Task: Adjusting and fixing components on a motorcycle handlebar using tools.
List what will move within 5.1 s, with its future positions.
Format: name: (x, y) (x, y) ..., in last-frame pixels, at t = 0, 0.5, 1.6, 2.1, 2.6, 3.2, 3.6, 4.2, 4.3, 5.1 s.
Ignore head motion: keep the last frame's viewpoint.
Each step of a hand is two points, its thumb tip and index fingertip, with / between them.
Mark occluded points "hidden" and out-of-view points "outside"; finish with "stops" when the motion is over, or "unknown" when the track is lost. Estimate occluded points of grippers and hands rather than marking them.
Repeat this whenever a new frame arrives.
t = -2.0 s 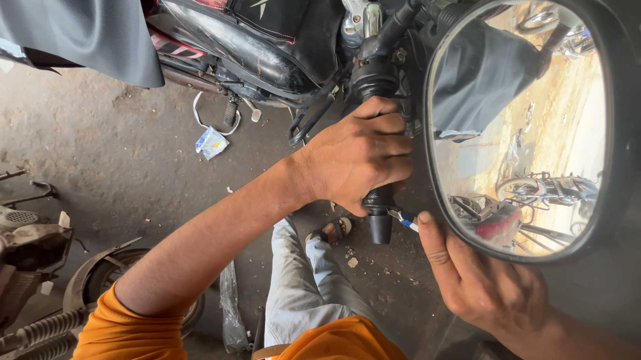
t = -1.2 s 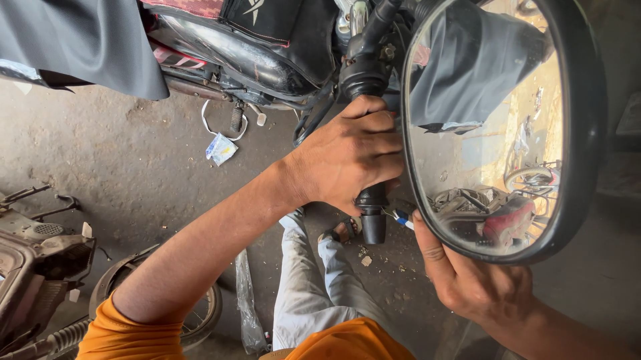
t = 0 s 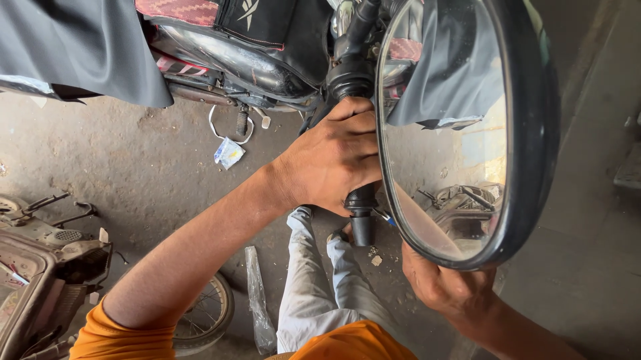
utility knife with blue tip: (390, 220) hidden (420, 225) (430, 232) (430, 222) (434, 209) (435, 218) (395, 225) (399, 231) (368, 243)
left hand: (375, 202)/(391, 166) (374, 202)/(377, 167) (379, 156)/(408, 146) (311, 90)/(327, 80) (390, 131)/(413, 118) (428, 150)/(452, 132) (433, 158)/(450, 135) (440, 161)/(433, 144) (442, 161)/(431, 143) (451, 180)/(459, 158)
right hand: (412, 235)/(408, 222) (410, 242)/(417, 239) (424, 232)/(447, 213) (424, 237)/(460, 215) (423, 228)/(458, 203) (429, 227)/(450, 201) (434, 227)/(431, 202) (398, 233)/(408, 210) (402, 238)/(411, 215) (368, 257)/(383, 238)

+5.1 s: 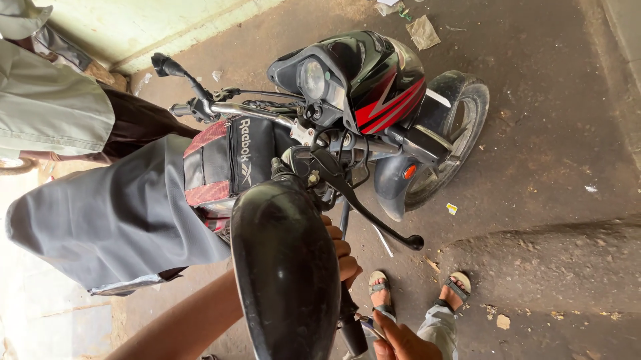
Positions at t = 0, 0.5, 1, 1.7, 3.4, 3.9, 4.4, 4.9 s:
utility knife with blue tip: (376, 328) (365, 316) (370, 311) (342, 298) (338, 306) (326, 309) stops
left hand: (342, 281)/(338, 267) (325, 265)/(333, 253) (324, 244)/(338, 233) (313, 263)/(357, 236) (350, 233)/(346, 227) (345, 236)/(345, 234) (339, 240)/(341, 236) (345, 239)/(354, 233)
right hand: (384, 341)/(382, 320) (368, 323)/(368, 299) (377, 323)/(378, 300) (341, 305)/(347, 280) (334, 317)/(345, 296) (320, 319)/(334, 294) (319, 321)/(331, 292) (319, 321)/(330, 291)

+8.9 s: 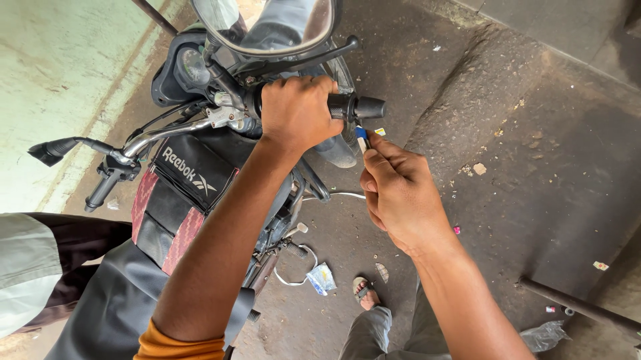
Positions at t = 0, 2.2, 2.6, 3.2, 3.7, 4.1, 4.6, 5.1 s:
utility knife with blue tip: (363, 140) outside outside hidden hidden hidden hidden hidden
black-handled screwdriver: hidden outside outside outside outside outside (456, 78) (358, 111)
right hand: (369, 152)/(357, 133) outside outside outside outside outside (440, 77)/(451, 98) (350, 110)/(347, 108)

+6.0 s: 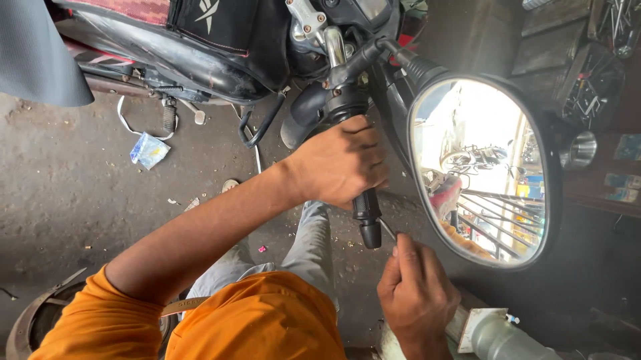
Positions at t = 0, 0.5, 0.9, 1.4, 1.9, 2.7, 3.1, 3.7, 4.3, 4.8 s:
black-handled screwdriver: (391, 231) (387, 230) (384, 234) (380, 235) (371, 217) (387, 245) (407, 229) (385, 195) (390, 204) hidden
left hand: (378, 190)/(367, 176) (375, 190)/(366, 178) (372, 196)/(366, 180) (371, 190)/(361, 176) (368, 183)/(358, 170) (347, 187)/(368, 160) (351, 180)/(358, 168) (374, 165)/(367, 152) (360, 175)/(359, 155) (352, 174)/(350, 159)
right hand: (399, 245)/(402, 232) (409, 250)/(408, 227) (399, 253)/(400, 223) (407, 255)/(395, 224) (416, 201)/(386, 185) (392, 255)/(383, 229) (412, 241)/(414, 217) (422, 221)/(414, 204) (419, 223)/(402, 199) (408, 213)/(406, 205)

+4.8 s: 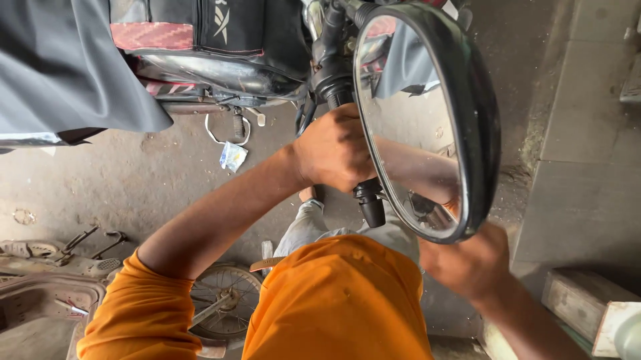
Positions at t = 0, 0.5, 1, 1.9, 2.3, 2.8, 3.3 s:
left hand: (359, 182)/(356, 168) (356, 181)/(357, 165) (357, 187)/(358, 170) (373, 194)/(397, 177) (350, 189)/(351, 176) (354, 193)/(352, 174) (356, 191)/(352, 173)
right hand: (420, 223)/(415, 215) (433, 231)/(432, 232) (404, 237)/(425, 210) (406, 209)/(408, 204) (406, 210)/(412, 209) (426, 232)/(440, 235) (434, 261)/(429, 246)

